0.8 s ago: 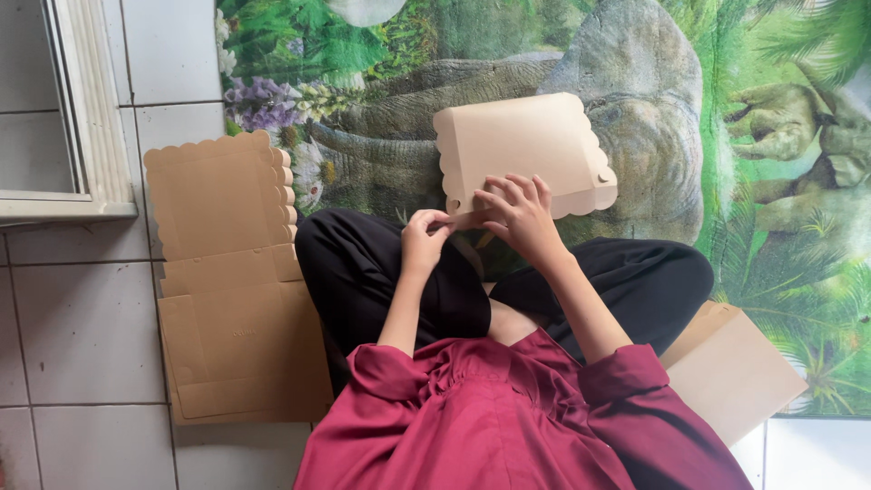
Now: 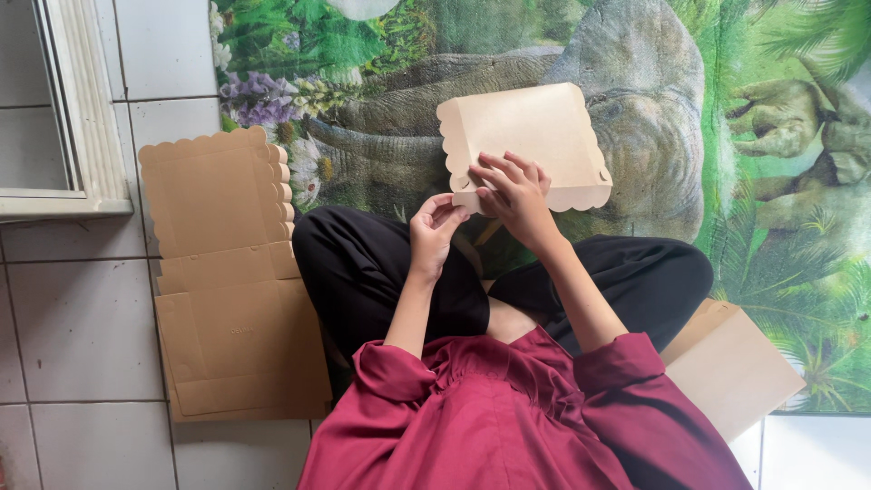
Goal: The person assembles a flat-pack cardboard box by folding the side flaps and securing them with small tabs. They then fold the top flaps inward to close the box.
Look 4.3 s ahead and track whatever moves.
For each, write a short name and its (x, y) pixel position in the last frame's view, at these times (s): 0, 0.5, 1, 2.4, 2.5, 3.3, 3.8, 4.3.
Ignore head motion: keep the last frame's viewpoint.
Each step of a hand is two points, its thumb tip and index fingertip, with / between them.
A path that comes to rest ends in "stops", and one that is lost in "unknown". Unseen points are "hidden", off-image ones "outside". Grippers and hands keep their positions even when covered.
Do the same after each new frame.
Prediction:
scalloped-edge cardboard box, partly assembled: (524, 147) (522, 149) (509, 150) (519, 128) (514, 125) (510, 121) (499, 145) (519, 149)
left hand: (466, 208)/(458, 196) (462, 204)/(453, 195) (430, 203)/(416, 192) (592, 157)/(590, 153) (593, 142)/(595, 138) (587, 147)/(588, 151) (554, 210)/(557, 218) (443, 164)/(428, 157)
right hand: (477, 191)/(473, 167) (466, 202)/(468, 167) (616, 182)/(631, 162) (605, 168)/(626, 134) (605, 151)/(621, 125) (591, 157)/(600, 140) (590, 195)/(576, 184) (598, 190)/(601, 175)

